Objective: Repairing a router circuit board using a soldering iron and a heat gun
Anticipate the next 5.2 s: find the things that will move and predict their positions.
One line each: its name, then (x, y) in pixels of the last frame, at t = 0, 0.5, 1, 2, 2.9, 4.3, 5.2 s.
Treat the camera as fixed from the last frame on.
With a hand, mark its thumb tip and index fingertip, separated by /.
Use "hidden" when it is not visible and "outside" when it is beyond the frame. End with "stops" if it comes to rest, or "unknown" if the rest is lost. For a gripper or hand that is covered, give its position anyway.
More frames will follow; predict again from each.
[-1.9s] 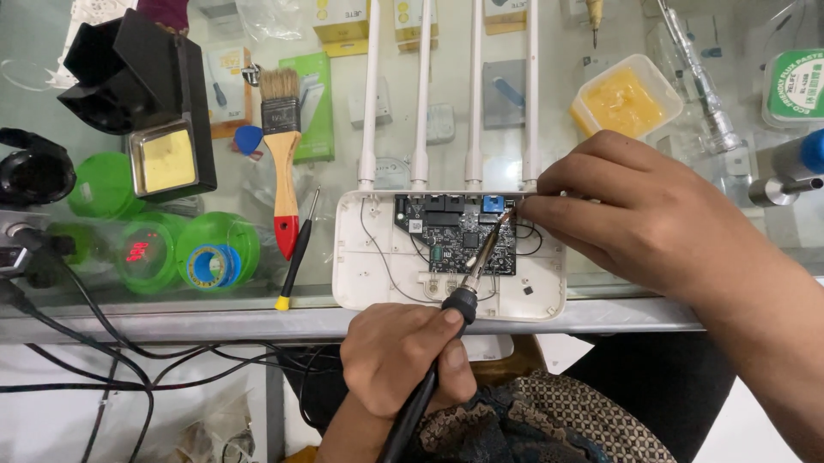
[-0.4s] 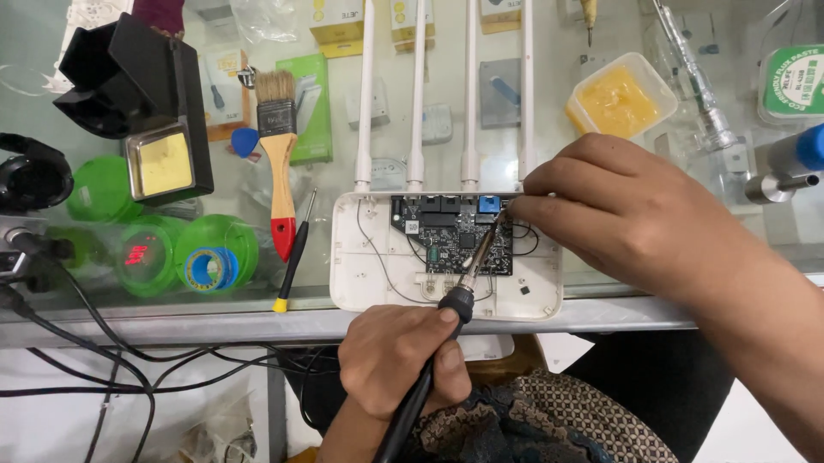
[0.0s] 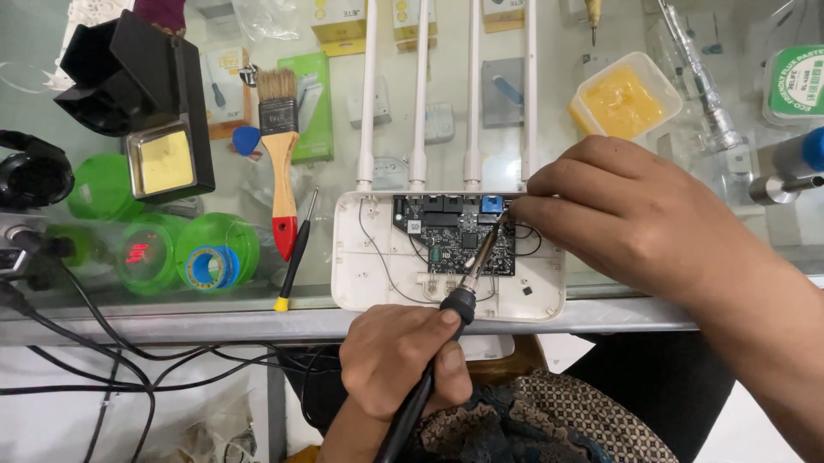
black-handled soldering iron: (443, 332) (427, 340) (429, 338) (424, 345) (423, 347) (423, 344) (379, 357)
copper desoldering wick with spool: (510, 208) (515, 224) (513, 229) (511, 237) (514, 234) (513, 234) (517, 227)
left hand: (451, 349)/(451, 317) (429, 347)/(433, 320) (433, 345)/(438, 315) (427, 350)/(434, 322) (426, 355)/(433, 324) (429, 346)/(435, 319) (374, 357)/(391, 327)
right hand: (532, 209)/(517, 197) (533, 233)/(533, 209) (534, 243)/(529, 220) (535, 255)/(527, 232) (539, 246)/(530, 219) (536, 250)/(527, 223) (540, 235)/(534, 218)

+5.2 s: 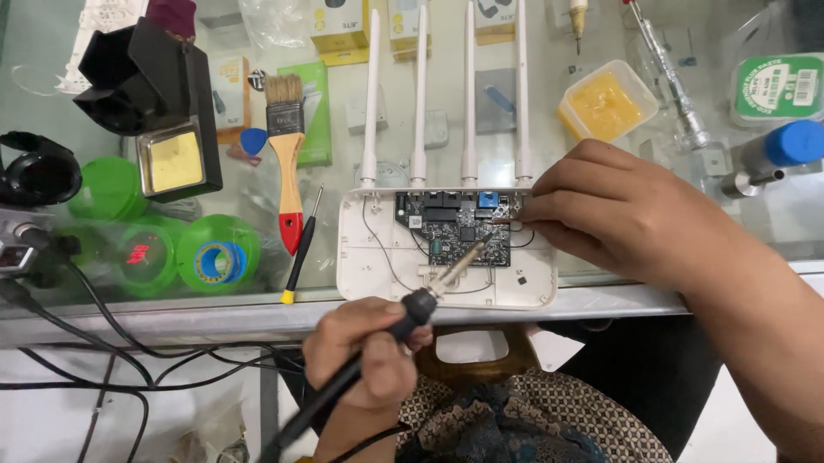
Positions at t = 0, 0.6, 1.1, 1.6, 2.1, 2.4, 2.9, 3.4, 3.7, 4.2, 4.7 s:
black-handled soldering iron: (384, 340) (333, 320) (342, 328) (360, 317) (381, 337) (376, 339) (401, 335) (413, 331) (415, 328) (426, 334) (446, 333)
copper desoldering wick with spool: (510, 219) (643, 92) (629, 246) (724, 302) (514, 238) (504, 231) (505, 227) (504, 225) (504, 224) (507, 222) (514, 224)
left hand: (379, 337)/(394, 313) (319, 319)/(339, 293) (329, 328)/(347, 299) (332, 330)/(353, 301) (376, 327)/(389, 310) (372, 329)/(385, 308) (405, 324)/(413, 309) (418, 326)/(426, 305) (421, 322)/(429, 301) (433, 334)/(440, 311) (457, 347)/(461, 321)
right hand: (531, 226)/(525, 210) (659, 104)/(677, 102) (675, 230)/(692, 246) (749, 276)/(802, 303) (537, 244)/(544, 241) (537, 246)/(526, 235) (548, 236)/(528, 223) (541, 233)/(521, 219) (543, 233)/(521, 223) (539, 229)/(524, 216) (533, 227)/(532, 211)

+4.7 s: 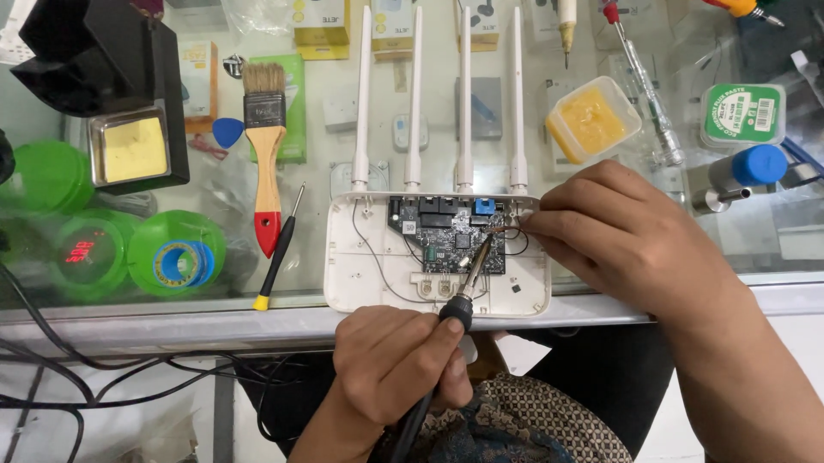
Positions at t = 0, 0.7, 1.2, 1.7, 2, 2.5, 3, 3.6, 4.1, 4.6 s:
copper desoldering wick with spool: (509, 229) (505, 228) (508, 227) (505, 227) (503, 227) (506, 226) (509, 210) (504, 208) stops
left hand: (454, 356)/(457, 328) (441, 353)/(448, 327) (448, 350)/(452, 323) (440, 347)/(446, 325) (439, 350)/(445, 326) (438, 351)/(444, 327) (443, 349)/(447, 321) (445, 340)/(451, 318) (449, 336)/(450, 314) (438, 341)/(442, 318)

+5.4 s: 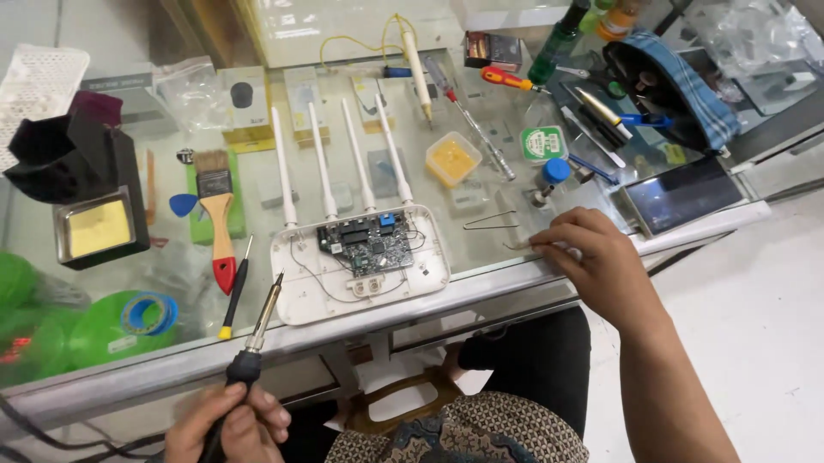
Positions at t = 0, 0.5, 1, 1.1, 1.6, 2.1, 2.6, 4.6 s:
black-handled soldering iron: (241, 373) outside outside outside outside (6, 222) stops
left hand: (244, 413)/(240, 389) outside/(80, 461) outside outside (12, 224)/(6, 222) outside outside (397, 407)/(388, 411)

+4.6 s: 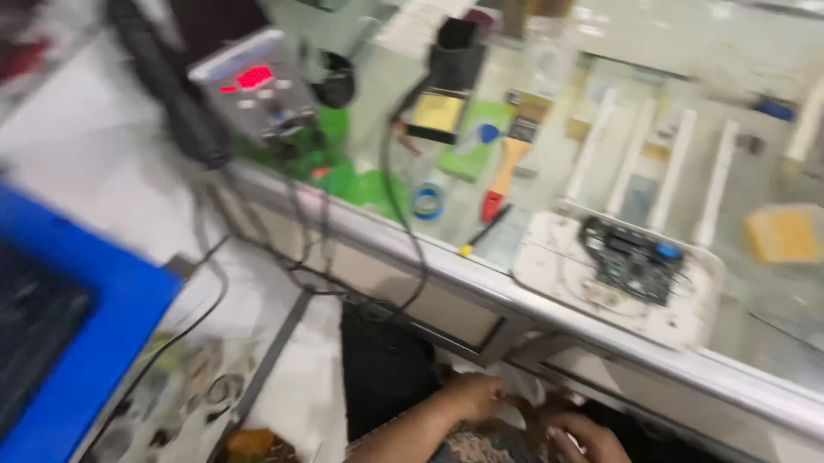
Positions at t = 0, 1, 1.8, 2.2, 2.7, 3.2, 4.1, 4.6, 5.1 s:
metal tweezers: hidden (770, 304) (782, 294) (782, 294) (782, 294) (782, 294) (770, 298) (804, 345) (751, 336)
left hand: (512, 406)/(499, 402) (507, 410)/(502, 402) (506, 409)/(498, 402) (504, 409)/(498, 401) (500, 408)/(497, 401) (500, 409)/(495, 401) (504, 409)/(499, 401) (535, 426)/(532, 426) (586, 284)/(577, 284)
right hand: (548, 429)/(542, 427) (785, 304)/(780, 286) (715, 352)/(695, 324) (717, 353)/(685, 330) (686, 348)/(664, 330) (722, 362)/(694, 340) (810, 323)/(797, 278) (823, 360)/(812, 340) (768, 346)/(778, 334)

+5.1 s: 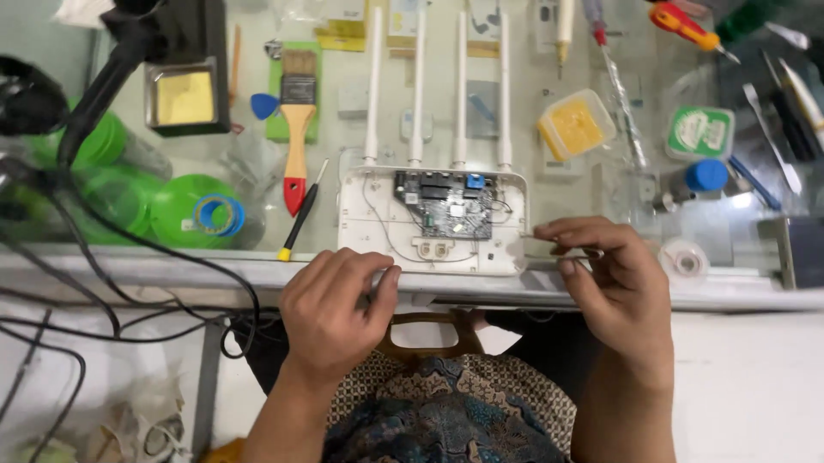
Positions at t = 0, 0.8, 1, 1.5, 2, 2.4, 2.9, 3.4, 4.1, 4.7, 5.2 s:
metal tweezers: (560, 247) (536, 261) (541, 257) (534, 248) (516, 247) (506, 264) (537, 300) (563, 270) (539, 253) (540, 251) (550, 253)
tiny black chip: (489, 256) (489, 256) (489, 256) (489, 256) (489, 256) (489, 256) hidden hidden hidden (521, 232) (518, 246)
left hand: (396, 263)/(388, 266) (393, 258)/(398, 253) (386, 266)/(393, 256) (378, 262)/(386, 258) (380, 265)/(386, 258) (375, 269)/(386, 262) (472, 261)/(458, 289) (472, 286)/(468, 268) (480, 254)/(489, 218) (528, 242)/(524, 234) (474, 259)/(470, 245)
right hand: (566, 260)/(570, 247) (540, 260)/(536, 247) (557, 249)/(549, 244) (535, 247)/(534, 237) (505, 247)/(486, 238) (505, 254)/(502, 253) (520, 303)/(518, 280) (557, 275)/(542, 269) (514, 251)/(513, 242) (546, 252)/(553, 234) (554, 249)/(565, 235)

